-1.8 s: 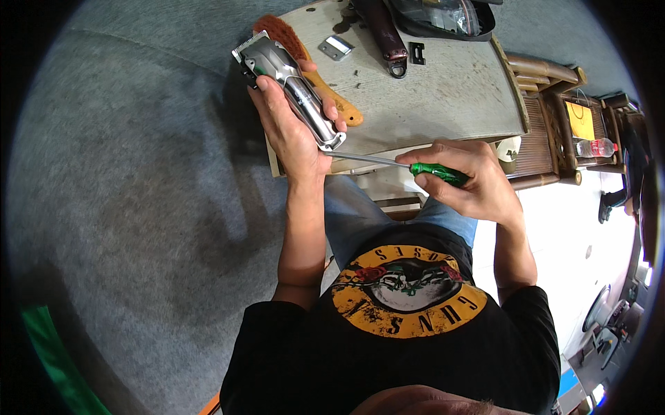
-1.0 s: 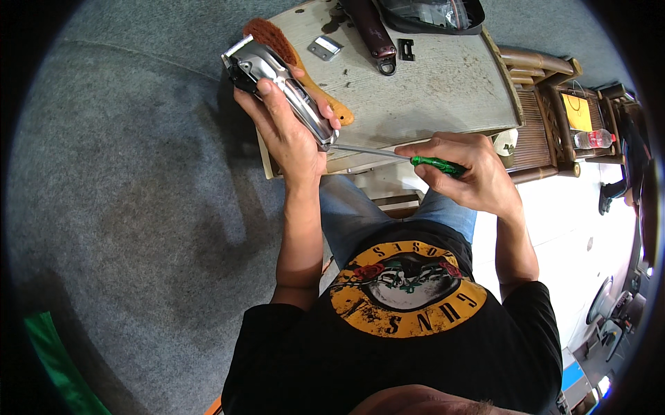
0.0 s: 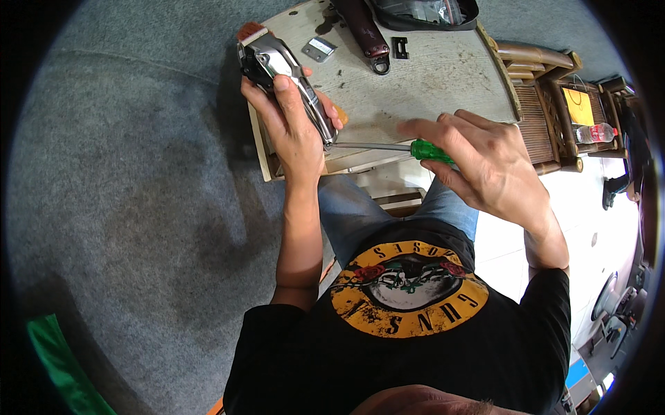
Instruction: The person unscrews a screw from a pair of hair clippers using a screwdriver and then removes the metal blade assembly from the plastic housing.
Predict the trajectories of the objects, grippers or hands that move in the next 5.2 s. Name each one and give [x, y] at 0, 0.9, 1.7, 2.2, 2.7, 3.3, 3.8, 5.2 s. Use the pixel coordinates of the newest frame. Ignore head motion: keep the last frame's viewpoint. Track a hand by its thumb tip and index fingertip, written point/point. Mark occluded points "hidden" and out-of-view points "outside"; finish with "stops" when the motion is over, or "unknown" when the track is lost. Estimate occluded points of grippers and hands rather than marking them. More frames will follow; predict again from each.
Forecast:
silver and black hair clipper: [291, 85] [289, 87] [292, 56] [291, 55] [292, 56] [294, 58] [288, 61] [286, 64]
green-handled screwdriver: [403, 147] [408, 140] [418, 100] [419, 94] [419, 97] [419, 87] [346, 74] [341, 73]
left hand: [279, 80]/[271, 66] [279, 83]/[264, 67] [286, 45]/[257, 35] [288, 47]/[255, 38] [288, 48]/[256, 38] [293, 49]/[264, 37] [278, 51]/[254, 43] [284, 56]/[249, 50]
right hand: [428, 155]/[411, 124] [426, 157]/[410, 104] [435, 107]/[416, 56] [437, 102]/[415, 53] [432, 104]/[412, 67] [431, 101]/[429, 83] [350, 99]/[357, 88] [352, 98]/[358, 87]

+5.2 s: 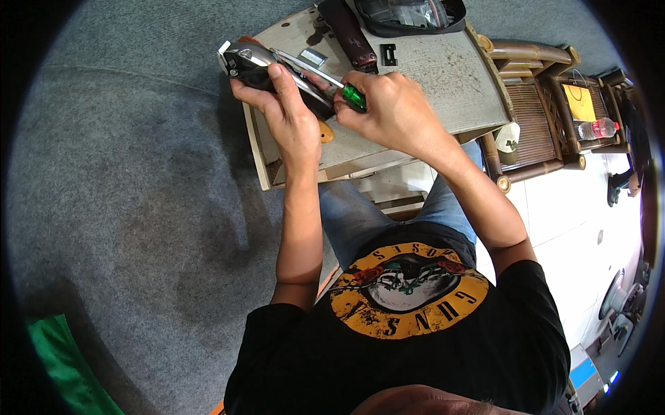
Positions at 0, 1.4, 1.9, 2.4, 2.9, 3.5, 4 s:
silver and black hair clipper: [279, 76] [269, 79] [271, 77] [268, 80] [268, 80] [302, 88] [322, 94]
green-handled screwdriver: [332, 82] [335, 78] [336, 75] [334, 78] [338, 73] [350, 73] [353, 74]
left hand: [274, 69]/[244, 64] [269, 74]/[236, 68] [274, 75]/[238, 67] [271, 77]/[234, 69] [269, 76]/[234, 69] [268, 82]/[287, 57] [315, 81]/[292, 46]
right hand: [344, 106]/[350, 95] [341, 101]/[353, 97] [343, 102]/[350, 97] [340, 101]/[354, 99] [343, 98]/[351, 92] [326, 102]/[345, 91] [332, 113]/[355, 103]

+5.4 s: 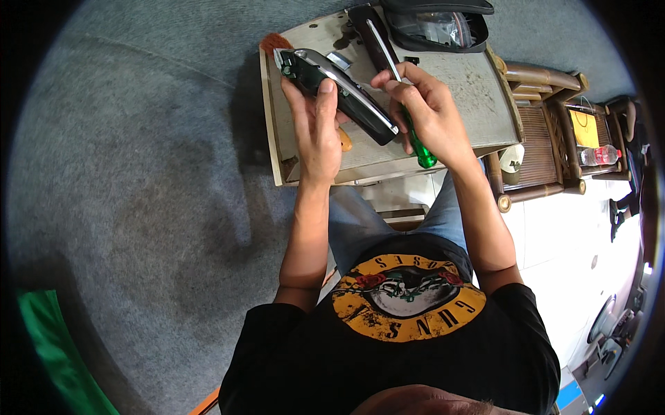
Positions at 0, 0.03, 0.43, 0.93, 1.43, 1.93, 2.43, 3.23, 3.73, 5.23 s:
silver and black hair clipper: [337, 91] [335, 91] [325, 89] [323, 84] [318, 93] [318, 99] [324, 101] [331, 100] [334, 98] [328, 99]
green-handled screwdriver: [401, 92] [401, 92] [407, 85] [404, 79] [397, 87] [397, 93] [401, 90] [410, 86] [414, 86] [417, 84]
left hand: [324, 82]/[304, 59] [323, 81]/[304, 60] [304, 86]/[299, 71] [299, 85]/[307, 67] [300, 97]/[287, 74] [297, 108]/[282, 79] [314, 115]/[280, 87] [321, 111]/[293, 88] [326, 109]/[293, 87] [293, 122]/[281, 76]
right hand: [393, 83]/[374, 86] [394, 83]/[374, 86] [411, 80]/[387, 72] [404, 76]/[381, 64] [394, 85]/[375, 81] [392, 106]/[375, 90] [403, 107]/[379, 85] [412, 96]/[387, 81] [417, 95]/[385, 77] [404, 74]/[386, 77]

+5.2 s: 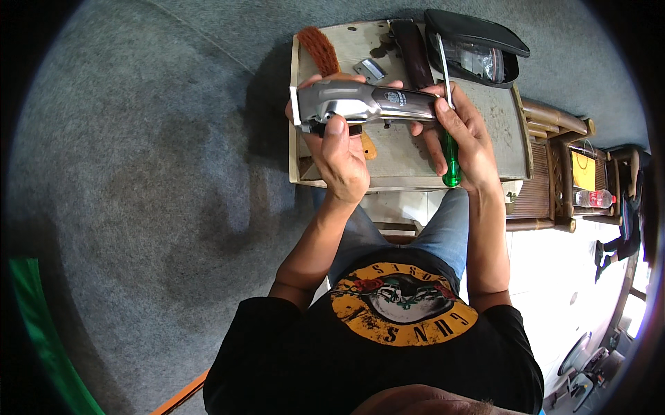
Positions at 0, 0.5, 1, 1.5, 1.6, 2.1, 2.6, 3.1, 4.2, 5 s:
silver and black hair clipper: [366, 105] [375, 108] [397, 119] [405, 138] [406, 138] [399, 132] [390, 120] [400, 113] [399, 117] [407, 100]
green-handled screwdriver: [450, 108] [450, 107] [449, 106] [449, 107] [450, 107] [450, 108] [453, 108] [473, 108] [476, 118] [479, 119]
left hand: [333, 120]/[325, 71] [372, 133]/[311, 55] [407, 148]/[335, 59] [417, 166]/[377, 79] [417, 167]/[371, 80] [405, 165]/[361, 89] [387, 148]/[359, 79] [356, 132]/[366, 90] [326, 140]/[357, 94] [355, 112]/[362, 75]
right hand: [441, 97]/[420, 95] [438, 98]/[421, 98] [443, 90]/[418, 95] [443, 95]/[422, 98] [444, 98]/[423, 97] [442, 98]/[422, 97] [443, 99]/[426, 95] [460, 101]/[450, 90] [449, 106]/[451, 95] [446, 94]/[447, 87]

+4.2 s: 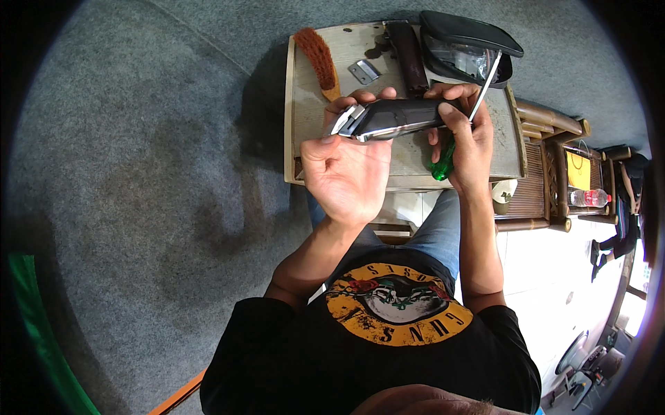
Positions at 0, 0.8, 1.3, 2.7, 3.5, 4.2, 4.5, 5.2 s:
silver and black hair clipper: [393, 117] [401, 100] [402, 101] [406, 98] [408, 98] [411, 97] [408, 95] [397, 69]
green-handled screwdriver: [470, 118] [472, 119] [475, 123] [478, 124] [481, 127] [484, 132] [481, 129] [453, 124]
left hand: [321, 139]/[351, 94] [350, 112]/[357, 76] [352, 116]/[355, 86] [372, 107]/[358, 75] [383, 112]/[358, 76] [380, 113]/[380, 93] [401, 100]/[362, 72] [398, 88]/[404, 75]
right hand: [443, 106]/[445, 96] [440, 94]/[441, 88] [441, 98]/[445, 90] [439, 99]/[449, 92] [443, 101]/[452, 94] [450, 102]/[457, 94] [446, 101]/[453, 94] [442, 93]/[419, 115]

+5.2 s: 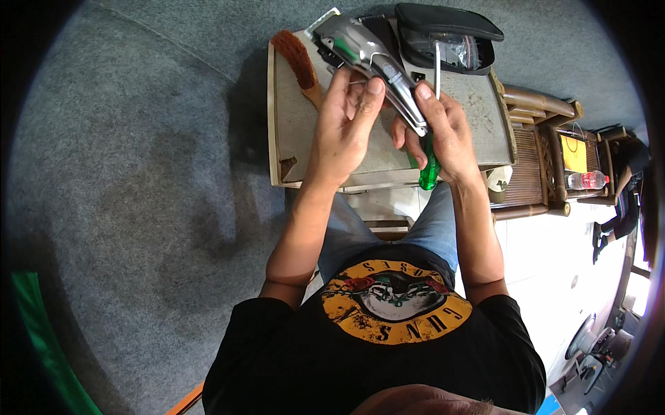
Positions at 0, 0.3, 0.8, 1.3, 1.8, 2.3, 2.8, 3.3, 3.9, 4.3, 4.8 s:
silver and black hair clipper: [374, 64] [344, 71] [389, 119] [368, 92] [368, 89] [365, 93] [356, 98] [376, 83] [392, 74] [399, 82] [419, 104]
green-handled screwdriver: [435, 114] [421, 113] [435, 113] [437, 111] [440, 113] [442, 116] [434, 117] [444, 113] [446, 109] [444, 107] [452, 111]
left hand: [375, 83]/[382, 69] [357, 80]/[357, 65] [381, 134]/[379, 103] [349, 100]/[337, 73] [360, 101]/[365, 94] [352, 105]/[361, 94] [349, 108]/[346, 87] [317, 94]/[355, 87] [341, 91]/[381, 45] [352, 100]/[404, 55] [400, 142]/[416, 78]
right hand: [421, 84]/[400, 108] [401, 89]/[386, 115] [409, 90]/[399, 87] [417, 80]/[411, 74] [408, 94]/[409, 75] [398, 106]/[411, 76] [387, 118]/[403, 80] [428, 81]/[416, 76] [456, 72]/[419, 87] [459, 72]/[424, 86] [460, 75]/[432, 74]

